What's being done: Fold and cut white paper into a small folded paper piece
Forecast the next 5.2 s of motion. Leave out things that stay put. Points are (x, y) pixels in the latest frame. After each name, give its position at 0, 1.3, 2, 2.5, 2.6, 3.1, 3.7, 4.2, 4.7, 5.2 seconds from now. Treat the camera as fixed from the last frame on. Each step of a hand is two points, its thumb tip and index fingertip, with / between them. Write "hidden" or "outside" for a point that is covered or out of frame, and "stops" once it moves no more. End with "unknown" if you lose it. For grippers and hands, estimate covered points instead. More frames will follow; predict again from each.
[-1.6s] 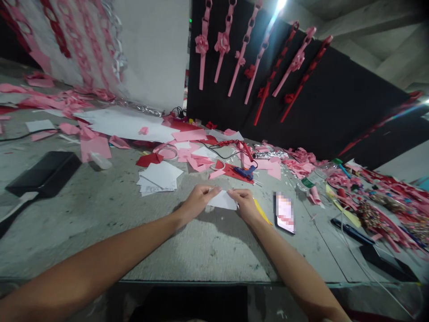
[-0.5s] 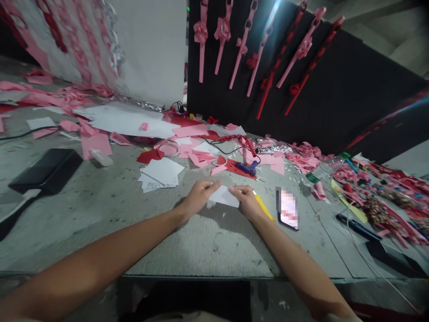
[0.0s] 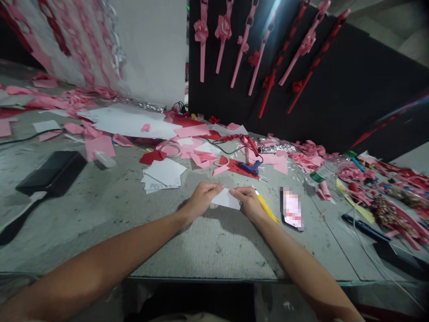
small white paper sheet: (227, 199) (228, 256) (222, 248) (211, 248) (211, 246) (208, 234) stops
yellow utility knife: (266, 207) (266, 207) (266, 207) (266, 207) (266, 207) (266, 207) (262, 211) (246, 246) (239, 248) (238, 249)
left hand: (226, 185)/(216, 199) (218, 250)/(224, 240) (206, 236)/(208, 242) (195, 247)/(203, 239) (195, 263)/(207, 258) (199, 249)/(206, 236) (202, 273)/(207, 246) (199, 281)/(203, 253) (197, 278)/(202, 256) (199, 282)/(203, 251)
right hand: (230, 191)/(235, 203) (239, 256)/(239, 268) (241, 239)/(243, 259) (227, 248)/(236, 269) (226, 249)/(235, 270) (251, 226)/(251, 215) (262, 217)/(259, 208) (242, 253)/(234, 232) (236, 252)/(228, 237) (236, 250)/(229, 238)

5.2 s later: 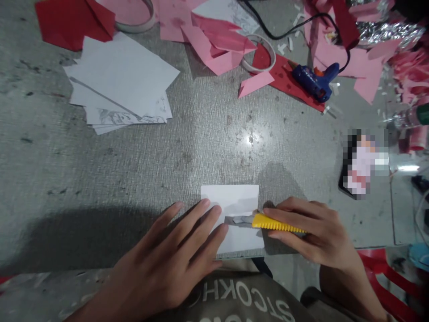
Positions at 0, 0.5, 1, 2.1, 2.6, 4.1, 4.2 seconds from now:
yellow utility knife: (273, 224) (267, 235) (269, 229) (271, 230) (274, 230) (295, 230) (296, 230)
right hand: (273, 231)/(264, 213) (277, 242)/(262, 222) (274, 239)/(262, 216) (276, 239)/(264, 217) (280, 238)/(268, 216) (300, 234)/(289, 217) (301, 235)/(289, 217)

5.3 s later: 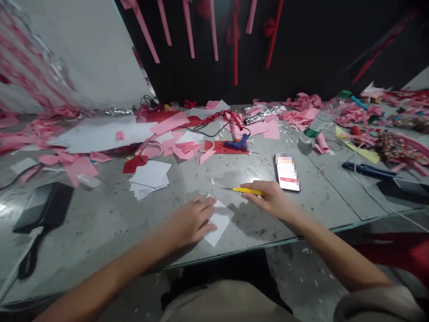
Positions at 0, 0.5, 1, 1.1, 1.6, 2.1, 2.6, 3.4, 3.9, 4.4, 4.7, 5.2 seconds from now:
small white paper sheet: (216, 222) (209, 209) (208, 211) (208, 211) (208, 211) (208, 211) (208, 211) (208, 211) (207, 208) (214, 209) stops
yellow utility knife: (247, 191) (243, 193) (245, 207) (245, 208) (246, 209) (246, 211) (250, 207) (255, 182) (245, 169) (253, 172) stops
left hand: (214, 225)/(215, 217) (205, 217)/(215, 195) (208, 220)/(215, 194) (208, 219)/(214, 194) (208, 218)/(215, 196) (207, 220)/(215, 195) (207, 221)/(214, 194) (207, 218)/(213, 193) (206, 213)/(209, 197) (205, 214)/(211, 199) (209, 216)/(211, 197) (207, 208)/(209, 195)
right hand: (244, 194)/(240, 189) (233, 192)/(228, 189) (235, 203)/(227, 198) (235, 203)/(227, 199) (235, 204)/(227, 199) (238, 203)/(229, 199) (241, 200)/(231, 197) (243, 184)/(240, 181) (235, 182)/(231, 179) (218, 189)/(221, 194) (217, 191)/(220, 192) (220, 189)/(216, 191)

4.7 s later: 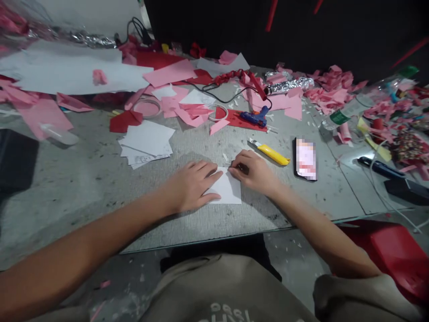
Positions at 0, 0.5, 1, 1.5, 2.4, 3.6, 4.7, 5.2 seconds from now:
left hand: (220, 196)/(222, 174) (218, 186)/(220, 171) (221, 188)/(222, 171) (219, 186)/(220, 169) (218, 186)/(221, 170) stops
right hand: (231, 169)/(234, 170) (233, 167)/(228, 168) (234, 164)/(227, 163) (231, 164)/(225, 156) (229, 163)/(222, 158) (229, 165)/(223, 167) (231, 169)/(228, 173) (229, 167)/(226, 168)

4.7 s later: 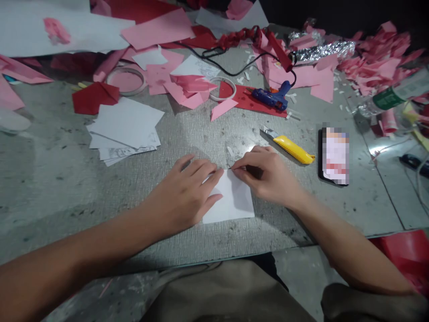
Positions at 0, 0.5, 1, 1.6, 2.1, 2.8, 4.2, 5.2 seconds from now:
small white paper sheet: (228, 196) (228, 194) (223, 195) (222, 196) (221, 196) (217, 207) (219, 204) (218, 197)
left hand: (218, 192)/(223, 173) (218, 190)/(223, 171) (217, 172)/(215, 182) (211, 164)/(206, 172) (216, 173)/(213, 180) (221, 181)/(217, 191) (221, 181)/(219, 191) (221, 179)/(211, 196)
right hand: (238, 171)/(234, 175) (236, 169)/(230, 170) (233, 171)/(233, 176) (235, 171)/(236, 176) (234, 172)/(235, 177) (221, 188)/(220, 190) (222, 186)/(222, 191) (222, 187)/(226, 192)

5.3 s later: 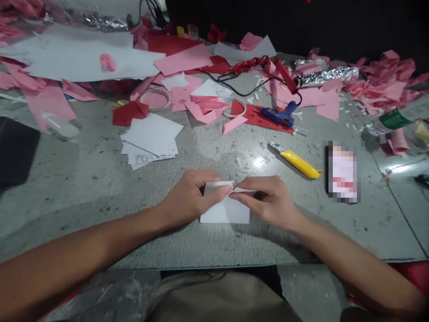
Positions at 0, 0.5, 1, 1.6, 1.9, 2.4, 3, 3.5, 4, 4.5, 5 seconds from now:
small white paper sheet: (226, 203) (228, 197) (229, 197) (230, 197) (230, 194) (230, 194) (235, 186) (237, 210) stops
yellow utility knife: (296, 161) (296, 161) (296, 161) (296, 161) (296, 161) (296, 161) (296, 161) (296, 161) (295, 158) (276, 211) (267, 207)
left hand: (230, 186)/(220, 202) (231, 186)/(218, 202) (231, 187)/(219, 202) (232, 187)/(220, 201) (233, 186)/(223, 200) (233, 185)/(223, 199) (221, 179)/(209, 184) (228, 218)/(222, 216) (229, 226)/(240, 195) (233, 228)/(242, 194) (232, 230)/(242, 194)
right hand: (232, 194)/(234, 199) (233, 191)/(237, 192) (232, 193)/(238, 199) (232, 194)/(238, 200) (235, 191)/(237, 198) (233, 192)/(238, 195) (242, 176)/(248, 188) (289, 171)/(291, 164) (306, 170)/(301, 156) (285, 224)/(276, 206) (278, 217)/(269, 205)

